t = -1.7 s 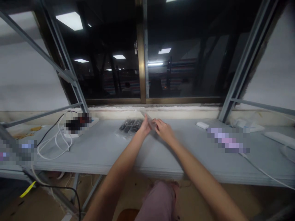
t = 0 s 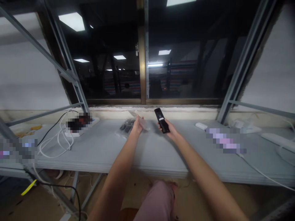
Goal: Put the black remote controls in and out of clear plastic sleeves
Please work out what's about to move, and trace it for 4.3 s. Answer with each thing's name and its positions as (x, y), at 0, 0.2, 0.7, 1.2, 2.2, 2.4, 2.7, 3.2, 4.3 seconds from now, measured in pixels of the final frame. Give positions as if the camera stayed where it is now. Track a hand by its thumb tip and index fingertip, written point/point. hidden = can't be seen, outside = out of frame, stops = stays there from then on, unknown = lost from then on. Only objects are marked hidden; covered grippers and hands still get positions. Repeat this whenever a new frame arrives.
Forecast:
black remote control: (162, 120) (155, 117) (153, 124) (151, 128) (149, 126) (151, 120) (151, 123) (156, 122) (146, 125)
clear plastic sleeve: (139, 120) (136, 118) (128, 119) (132, 120) (140, 122) (150, 119) (151, 122) (156, 123) (147, 127)
left hand: (138, 114)/(141, 116) (134, 113)/(136, 114) (127, 114)/(127, 115) unknown
right hand: (163, 118)/(156, 120) (159, 122)/(157, 114) (156, 129)/(153, 123) (155, 132)/(150, 127) (150, 137)/(148, 121) (152, 129)/(152, 119) (152, 131)/(151, 123) (158, 127)/(157, 125) (149, 130)/(146, 130)

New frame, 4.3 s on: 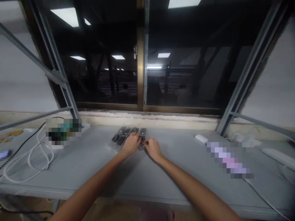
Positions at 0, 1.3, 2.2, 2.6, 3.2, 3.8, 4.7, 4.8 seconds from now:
clear plastic sleeve: (142, 139) (138, 140) (143, 139) (147, 143) (142, 135) stops
left hand: (141, 139)/(142, 138) (161, 146)/(160, 146) (146, 135)/(137, 138) (149, 140)/(144, 142) (142, 130)/(143, 131) (144, 130)/(143, 132) (143, 130)/(145, 135) (142, 130)/(145, 134)
right hand: (145, 144)/(141, 143) (158, 144)/(152, 144) (155, 143)/(152, 143) (154, 144)/(151, 144) (153, 141)/(151, 140) (152, 142)/(149, 141) (154, 144)/(146, 143) (153, 144)/(147, 144)

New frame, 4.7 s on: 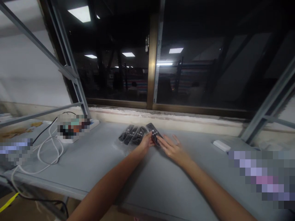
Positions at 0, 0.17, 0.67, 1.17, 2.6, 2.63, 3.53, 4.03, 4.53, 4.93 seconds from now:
black remote control: (154, 134) (155, 135) (155, 138) (180, 139) (162, 141) (162, 141) (164, 145) stops
black remote control: (139, 136) (139, 136) (139, 136) (139, 136) (139, 131) (139, 131) (140, 134) (151, 132) (152, 131) (152, 128)
clear plastic sleeve: (154, 134) (154, 135) (151, 136) (142, 137) hidden hidden hidden (152, 153) stops
clear plastic sleeve: (138, 138) (138, 138) (138, 138) hidden (138, 133) (138, 133) (138, 137) (152, 136) (155, 137) (155, 133)
left hand: (153, 130)/(154, 135) (152, 130)/(154, 135) (144, 132)/(146, 133) (140, 127)/(143, 129) (141, 131)/(141, 129) (140, 131)/(140, 130) (142, 133)/(139, 132) (152, 127)/(155, 132) (151, 128)/(155, 131) (151, 128)/(154, 130)
right hand: (165, 147)/(156, 145) (164, 148)/(157, 146) (166, 146)/(161, 144) (198, 126)/(193, 129) (166, 150)/(161, 147) (166, 150)/(161, 148) (167, 146)/(161, 146) (164, 150)/(158, 147) (163, 149)/(162, 149) (168, 144)/(165, 143)

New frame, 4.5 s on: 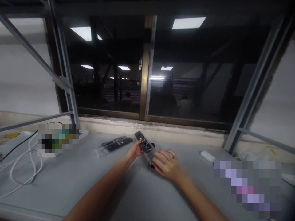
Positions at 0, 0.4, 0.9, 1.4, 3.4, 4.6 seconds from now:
black remote control: (143, 142) (143, 140) (142, 144) (144, 145) (171, 142) (160, 154)
clear plastic sleeve: (146, 149) (146, 144) (146, 147) (147, 147) (139, 155) (142, 155)
left hand: (143, 139)/(147, 143) (143, 140)/(145, 142) (143, 141)/(145, 144) (145, 143)/(148, 145) (140, 145)/(139, 140) (145, 151)/(144, 141)
right hand: (153, 162)/(153, 161) (158, 156)/(156, 155) (157, 157)/(153, 155) (155, 156)/(152, 155) (173, 143)/(172, 143) (153, 167)/(151, 154)

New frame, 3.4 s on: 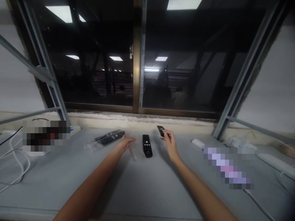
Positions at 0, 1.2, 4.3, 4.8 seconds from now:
black remote control: (163, 133) (153, 144) (157, 145) (157, 145)
black remote control: (113, 138) (113, 138) (136, 136) (135, 135)
clear plastic sleeve: (133, 147) (136, 147) (137, 155) (137, 155)
clear plastic sleeve: (109, 140) (109, 140) (138, 141) (138, 139)
left hand: (134, 137)/(132, 133) (139, 144)/(138, 133) (135, 135)/(137, 138) (135, 135)/(134, 138)
right hand: (166, 134)/(164, 134) (146, 158)/(144, 146) unknown

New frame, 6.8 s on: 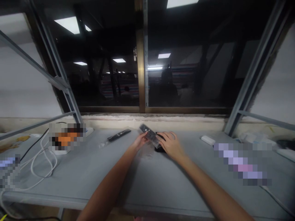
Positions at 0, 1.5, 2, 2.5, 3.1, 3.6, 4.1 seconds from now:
black remote control: (149, 133) (152, 136) (158, 139) (178, 127) (173, 139) (174, 141) (174, 143)
clear plastic sleeve: (150, 136) (150, 136) hidden hidden (146, 144) stops
right hand: (160, 141)/(156, 137) (159, 145)/(156, 144) (162, 142)/(161, 137) (181, 129)/(184, 127) (174, 141)/(173, 135) (175, 142)/(173, 138) (171, 141)/(172, 136)

